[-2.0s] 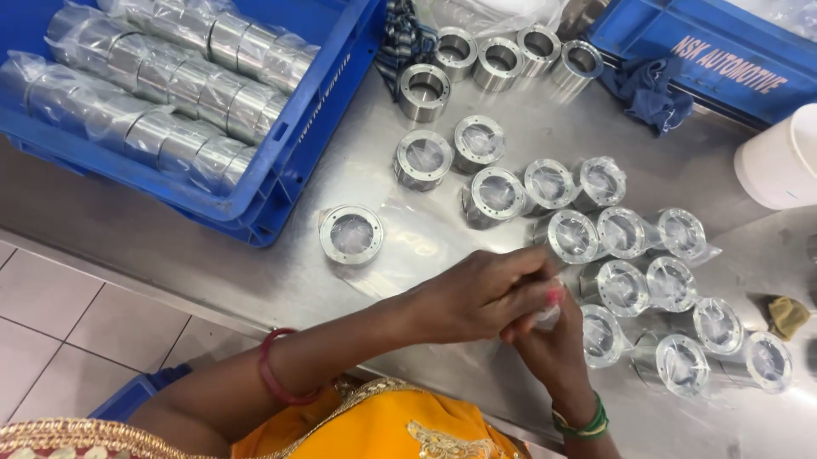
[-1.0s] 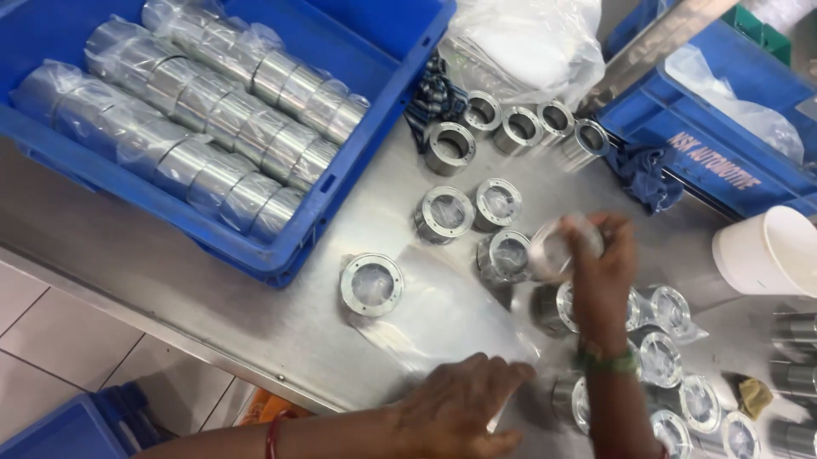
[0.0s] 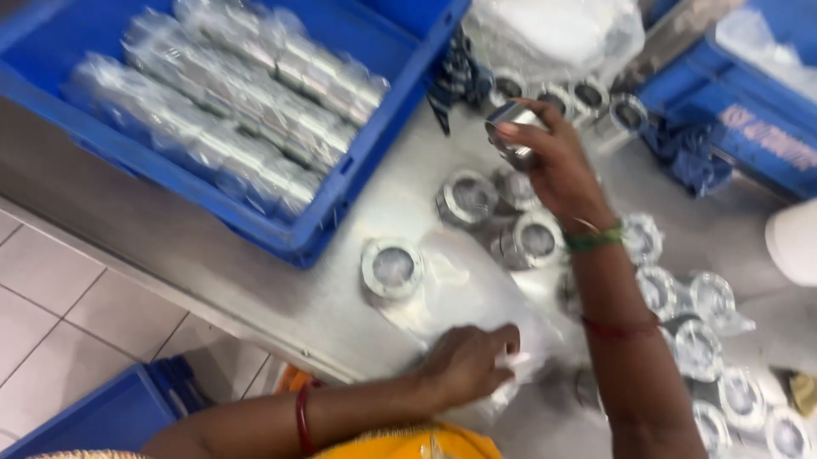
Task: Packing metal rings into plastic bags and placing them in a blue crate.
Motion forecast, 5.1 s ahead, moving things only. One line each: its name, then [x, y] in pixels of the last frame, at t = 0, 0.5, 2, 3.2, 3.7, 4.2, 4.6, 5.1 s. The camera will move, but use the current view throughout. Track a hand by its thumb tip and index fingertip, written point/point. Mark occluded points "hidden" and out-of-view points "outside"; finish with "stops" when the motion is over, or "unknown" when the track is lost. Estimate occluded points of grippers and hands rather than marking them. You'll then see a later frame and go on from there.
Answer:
metal ring: [514, 134] [523, 370] [524, 335] [617, 199] stops
metal ring: [623, 117] [623, 117] [623, 117] [643, 122] [643, 160] [567, 358] [544, 383] [515, 338]
left hand: [514, 370]/[508, 351] [504, 338]/[492, 349] [508, 347]/[508, 311] [490, 388]/[488, 386] [510, 380]/[503, 370] [510, 359]/[501, 360] [560, 369]/[543, 357] [489, 360]/[505, 322]
right hand: [508, 132]/[509, 107] [521, 377]/[542, 343] [518, 383]/[518, 350] [626, 136]/[670, 107] [619, 162]/[670, 144] [575, 368]/[592, 330] [525, 374]/[543, 349] [535, 375]/[540, 372]

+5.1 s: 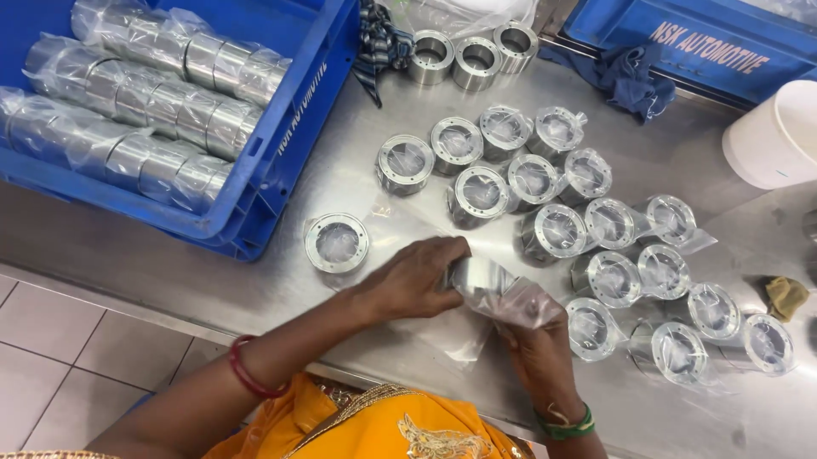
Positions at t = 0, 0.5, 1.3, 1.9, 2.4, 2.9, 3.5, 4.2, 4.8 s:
metal ring: [477, 278] [509, 268] [641, 168] [633, 163] [625, 157] stops
metal ring: [514, 46] [514, 46] [514, 46] [528, 68] [541, 263] [493, 316] [479, 293] [641, 213] [660, 184]
left hand: [457, 304]/[464, 265] [506, 294]/[487, 271] [479, 336]/[475, 328] [481, 332]/[468, 337] [473, 319]/[467, 321] [496, 293]/[480, 286] [464, 314]/[467, 277] [488, 367]/[494, 310] [490, 350]/[484, 335]
right hand: [505, 310]/[508, 306] [474, 303]/[529, 260] [630, 117]/[637, 148] [518, 105]/[544, 58] [598, 276]/[546, 234] [485, 318]/[508, 288] [487, 326]/[490, 308] [642, 204]/[647, 217] [642, 100]/[654, 95]

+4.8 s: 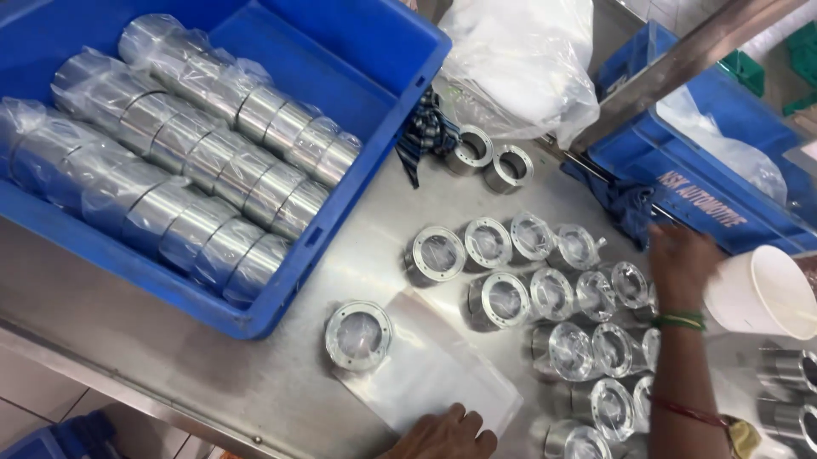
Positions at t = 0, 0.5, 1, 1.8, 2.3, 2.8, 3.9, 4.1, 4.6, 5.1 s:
metal ring: [657, 321] [663, 302] stops
metal ring: [509, 168] [508, 165] [540, 440] outside [500, 397] [579, 307] [595, 229] stops
metal ring: [470, 150] [470, 150] [470, 150] [470, 150] [470, 150] [470, 150] [472, 165] [521, 186] [492, 452] outside
left hand: [481, 458]/[476, 438] [479, 431]/[473, 419] [480, 430]/[469, 425] outside/[559, 437] [495, 416]/[493, 378] outside/[507, 411] [475, 446]/[461, 443] [480, 451]/[474, 435] [466, 424]/[458, 427] outside
right hand: [646, 233]/[657, 230] [492, 171]/[508, 143] outside/[542, 397] [501, 444]/[517, 421] [498, 450]/[501, 420] [585, 296]/[600, 291] [451, 186]/[470, 138] [504, 207]/[514, 170] [495, 458]/[506, 417] [511, 452]/[527, 436]

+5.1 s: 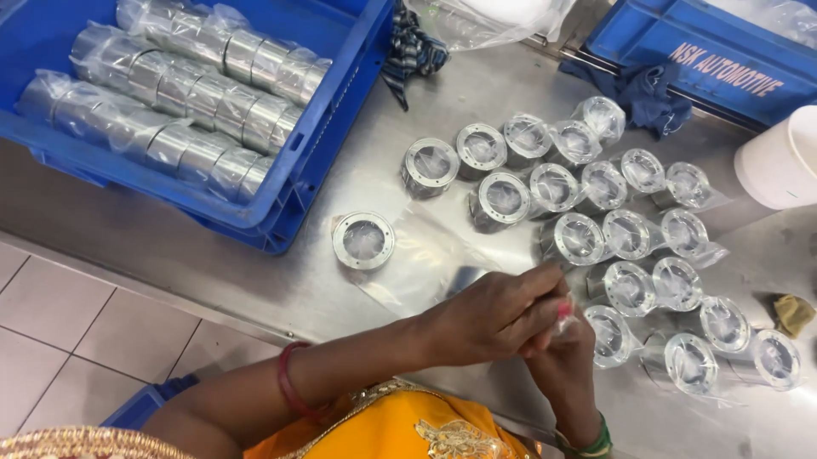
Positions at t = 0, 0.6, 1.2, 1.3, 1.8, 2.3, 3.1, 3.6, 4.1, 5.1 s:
metal ring: [551, 325] [521, 278] [654, 347] [650, 350] [634, 358] [602, 354] [596, 353] [560, 285] [520, 211] [291, 31]
metal ring in clear bag: [606, 335] [606, 335] [606, 335] [606, 335] [595, 346] [584, 356] [579, 355] [548, 285] [517, 213] [286, 35]
metal ring in clear bag: [686, 363] [686, 363] [696, 369] [698, 371] [706, 376] [657, 373] [612, 353] [573, 283] [529, 205] [304, 37]
metal ring in clear bag: [721, 324] [721, 324] [721, 324] [721, 324] [721, 324] [721, 324] [679, 370] [619, 293] [545, 199] [322, 46]
left hand: [563, 320]/[560, 302] [514, 298]/[499, 263] [510, 291]/[499, 262] [544, 330]/[542, 288] [623, 391]/[658, 341] [568, 377]/[619, 352] [582, 390]/[636, 343] [568, 364]/[569, 354] [508, 208]/[512, 167] [304, 64]/[329, 23]
right hand: [520, 319]/[532, 303] [517, 329]/[527, 291] [647, 319]/[657, 313] [650, 320]/[656, 316] [697, 369]/[708, 338] [615, 377]/[660, 345] [654, 389]/[684, 348] unknown

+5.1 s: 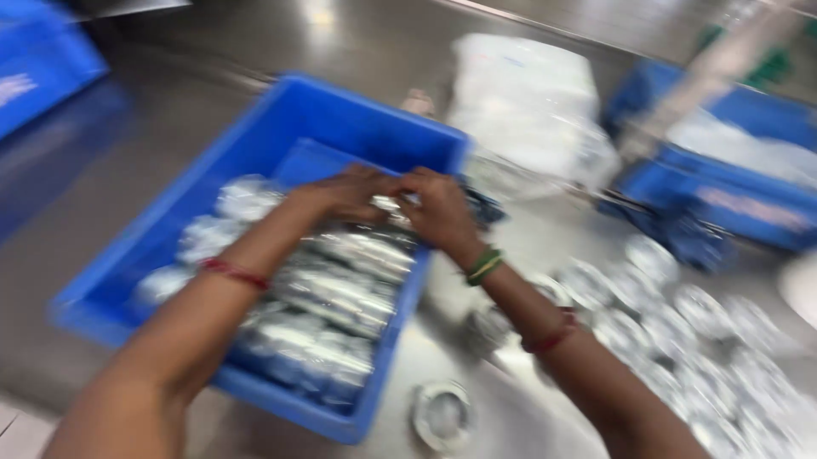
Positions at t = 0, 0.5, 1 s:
left hand: [384, 223]/[403, 186] [417, 196]/[415, 184] outside
right hand: [400, 206]/[391, 194] outside outside

